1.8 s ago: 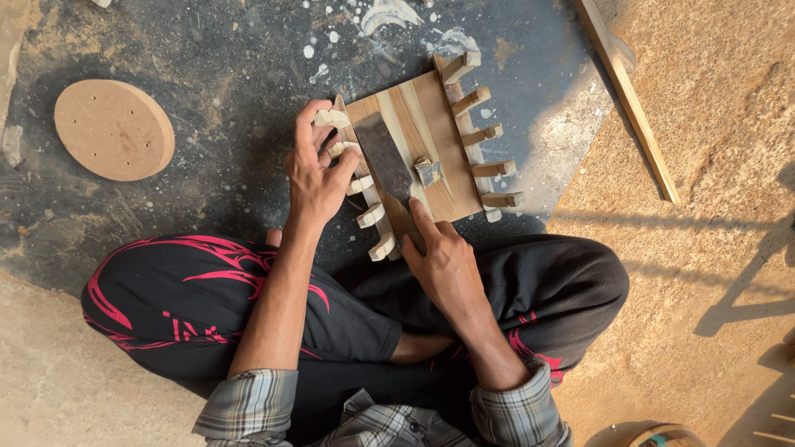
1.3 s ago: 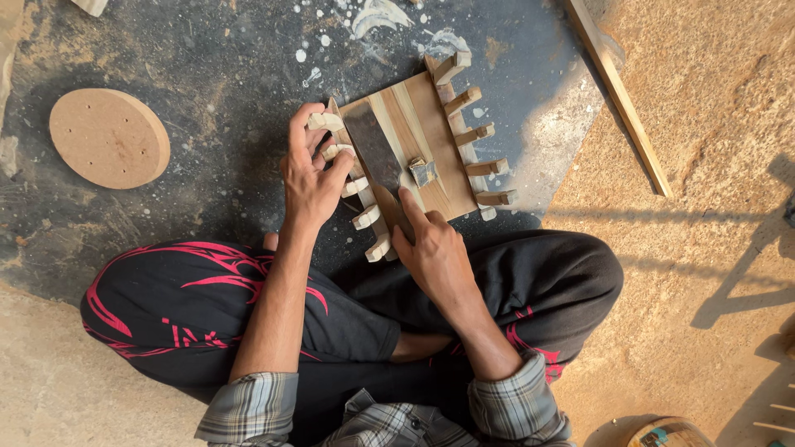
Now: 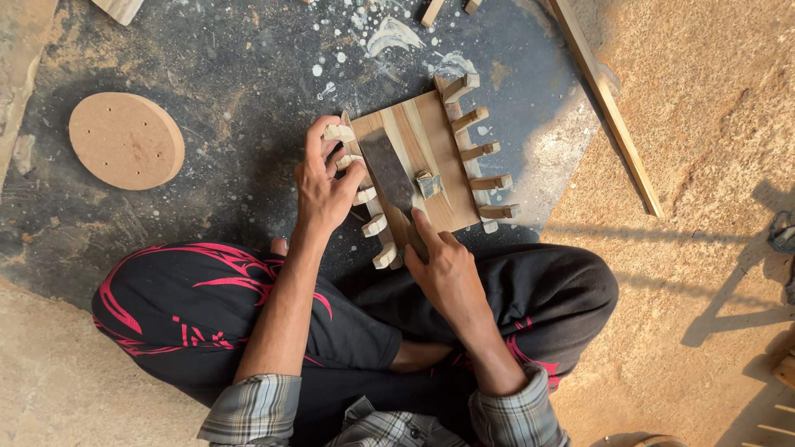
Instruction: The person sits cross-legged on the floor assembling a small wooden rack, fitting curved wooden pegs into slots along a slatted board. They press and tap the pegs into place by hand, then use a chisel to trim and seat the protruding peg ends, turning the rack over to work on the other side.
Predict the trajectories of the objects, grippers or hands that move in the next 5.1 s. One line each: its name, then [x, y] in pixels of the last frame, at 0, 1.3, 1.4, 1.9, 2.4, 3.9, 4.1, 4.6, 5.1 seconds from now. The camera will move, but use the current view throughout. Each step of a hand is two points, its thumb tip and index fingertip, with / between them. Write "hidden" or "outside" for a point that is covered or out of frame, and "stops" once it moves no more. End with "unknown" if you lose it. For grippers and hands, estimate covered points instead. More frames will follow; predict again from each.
wooden rack with curved pegs: [416, 166] [411, 158] [412, 157] [409, 158] [408, 153] [404, 150] [401, 152] [413, 148] [439, 146]
wide chisel with wooden handle: [405, 205] [408, 223] [419, 253] [406, 231] [394, 189] [414, 255] [398, 216] [423, 242] [415, 160]
left hand: [358, 162]/[339, 120] [353, 153]/[332, 107] [353, 152]/[330, 106] [349, 152]/[327, 106] [348, 148]/[325, 103] [340, 145]/[317, 96] [339, 145]/[314, 97] [358, 135]/[332, 89] [390, 123]/[361, 77]
right hand: [409, 247]/[419, 205] [415, 270]/[425, 225] [421, 294]/[431, 249] [408, 271]/[418, 227] [399, 231]/[408, 188] [417, 300]/[426, 255] [404, 260]/[414, 217] [430, 286]/[438, 244] [414, 189]/[423, 156]

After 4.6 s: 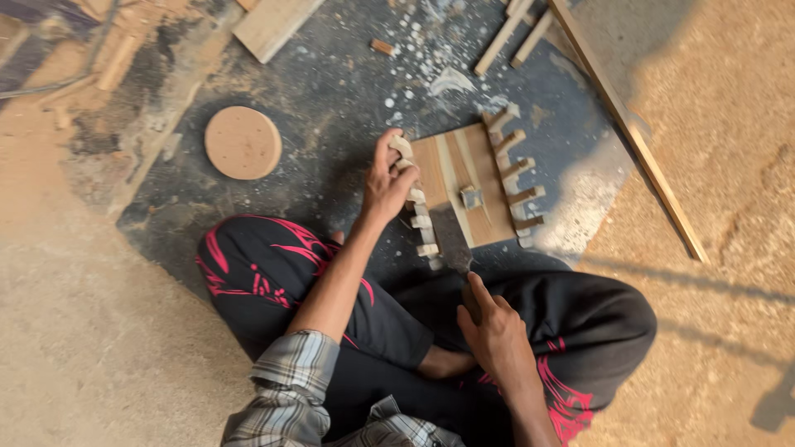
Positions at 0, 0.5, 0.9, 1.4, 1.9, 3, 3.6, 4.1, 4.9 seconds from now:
wooden rack with curved pegs: [460, 186] [483, 187] [485, 181] [489, 171] [492, 165] [481, 157] [459, 165] stops
wide chisel with wooden handle: [461, 269] [460, 198] [472, 195] [490, 221] [488, 221] [485, 243] [455, 300] [456, 293] [452, 286]
left hand: [413, 170]/[396, 131] [442, 164]/[421, 125] [448, 157]/[421, 114] [479, 230]/[426, 183] [470, 214]/[451, 176] [451, 183]/[435, 172] [416, 193]/[410, 176] [415, 198]/[409, 180] [408, 199]/[400, 180]
right hand: [463, 312]/[475, 274] [457, 223]/[468, 196] [468, 225]/[485, 194] [486, 250]/[506, 216] [481, 250]/[481, 230] [474, 260]/[484, 227] [452, 343]/[471, 303] [453, 339]/[471, 300] [449, 331]/[469, 289]

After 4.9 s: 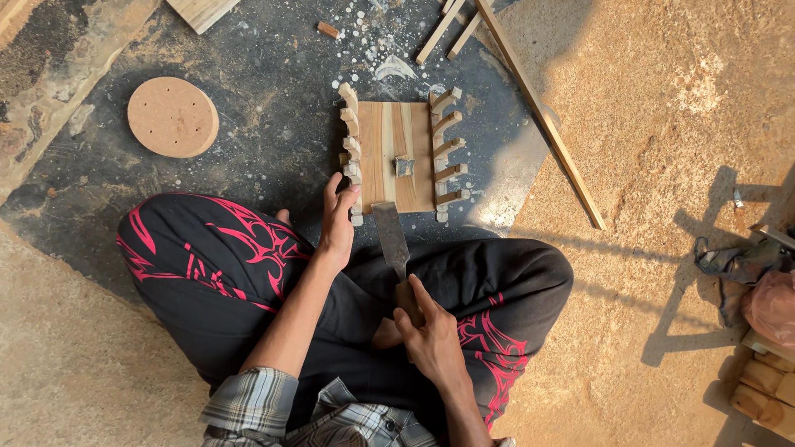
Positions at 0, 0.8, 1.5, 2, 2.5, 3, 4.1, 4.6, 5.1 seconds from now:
wide chisel with wooden handle: [399, 268] [434, 263] [434, 232] [433, 234] [434, 189] [428, 162] [427, 176] [520, 153] [481, 155]
left hand: [352, 188]/[342, 171] [360, 183]/[347, 165] [366, 186]/[365, 170] [365, 185]/[363, 168] [368, 185]/[367, 172] [372, 188]/[370, 173] [381, 190]/[375, 173] [373, 191]/[367, 172] [329, 194]/[308, 170]
right hand: [398, 311]/[415, 270] [429, 300]/[447, 271] [429, 268]/[448, 243] [426, 263]/[445, 232] [430, 219]/[449, 196] [421, 185]/[442, 166] [420, 200]/[437, 179] [507, 175]/[517, 170] [501, 191]/[511, 179]

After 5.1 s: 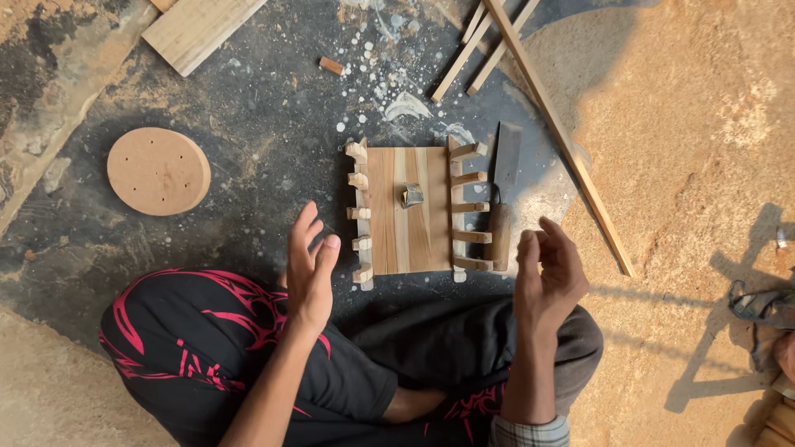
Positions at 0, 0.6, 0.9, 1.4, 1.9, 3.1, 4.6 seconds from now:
wooden rack with curved pegs: [409, 209] [416, 221] [413, 220] [419, 219] [421, 221] [421, 219] [422, 210]
small folded sandpaper piece: [412, 195] [387, 209] [380, 217] hidden hidden hidden hidden
left hand: [334, 238]/[311, 207] [366, 179]/[367, 164] [368, 180]/[370, 163] [376, 170]/[374, 150] [376, 167]/[374, 155] [374, 162]/[373, 153] [375, 150]/[373, 147]
right hand: [521, 235]/[533, 220] [401, 241]/[394, 222] [395, 249]/[384, 227] [396, 241]/[387, 227] [397, 224]/[390, 216] [395, 178]/[385, 174] [400, 265]/[396, 258]

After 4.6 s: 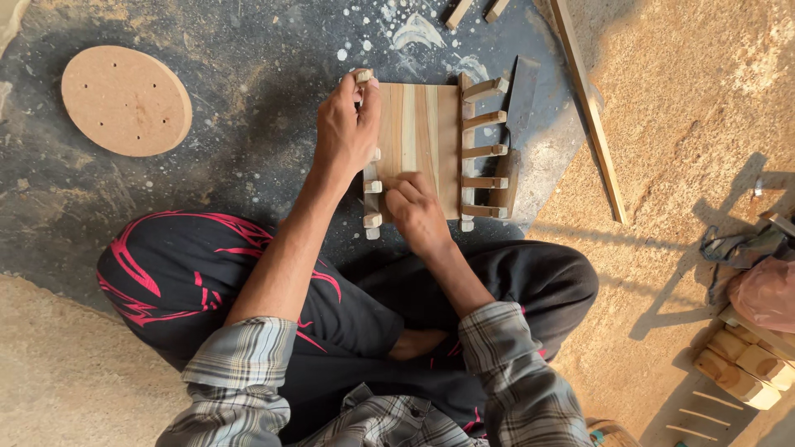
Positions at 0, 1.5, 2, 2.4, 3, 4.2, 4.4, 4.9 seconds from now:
wooden rack with curved pegs: [420, 151] [398, 142] [389, 148] [387, 145] [383, 140] [378, 163] [366, 129] [332, 54]
wide chisel with wooden handle: [512, 140] [512, 140] [504, 134] [502, 128] [499, 128] [555, 157] [518, 194] [461, 183]
small folded sandpaper piece: hidden [529, 197] [488, 145] stops
left hand: [372, 83]/[369, 78] [355, 170]/[342, 131] [356, 145]/[345, 131] [356, 150]/[348, 133] [343, 149]/[345, 133] [356, 141]/[336, 143] [352, 104]/[330, 117] [267, 34]/[253, 3]
right hand: [396, 209]/[393, 201] [524, 185]/[531, 176] [501, 141]/[504, 131] [467, 148]/[507, 131] [470, 152]/[499, 136] [505, 174]/[520, 151] [486, 203]/[481, 178] [431, 208]/[434, 178]

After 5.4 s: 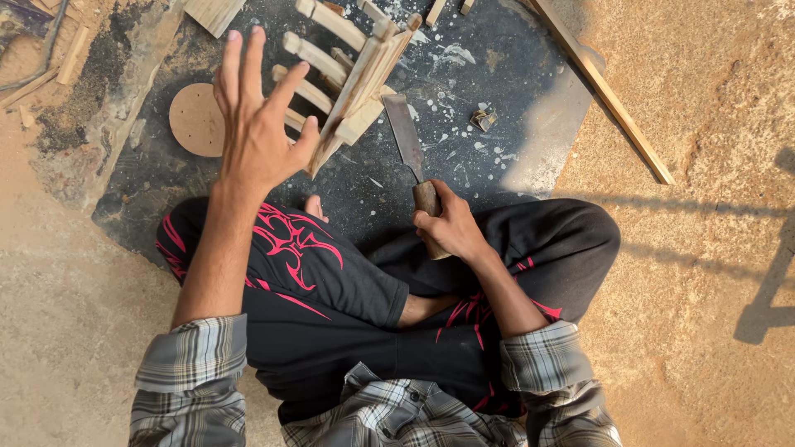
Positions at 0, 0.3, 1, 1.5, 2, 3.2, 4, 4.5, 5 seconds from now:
wooden rack with curved pegs: [353, 87] [372, 64] [369, 86] [369, 105] [403, 144] [384, 123] [380, 114] stops
wide chisel with wooden handle: [416, 174] [423, 167] [436, 168] [477, 158] [501, 158] [459, 99] [435, 272] [433, 263] [429, 264]
left hand: [309, 120]/[300, 66] [348, 120]/[333, 68] [362, 136]/[346, 128] [348, 176]/[332, 162] [374, 214]/[361, 202] [400, 214]/[393, 163] [404, 143]/[364, 110] [388, 112]/[358, 80] [384, 117]/[359, 86]
right hand: [418, 216]/[426, 183] [422, 208]/[430, 175] [433, 210]/[434, 185] [460, 206]/[469, 170] [470, 184]/[477, 167] [426, 130]/[440, 112] [427, 316]/[446, 264] [428, 296]/[447, 251] [425, 298]/[437, 256]

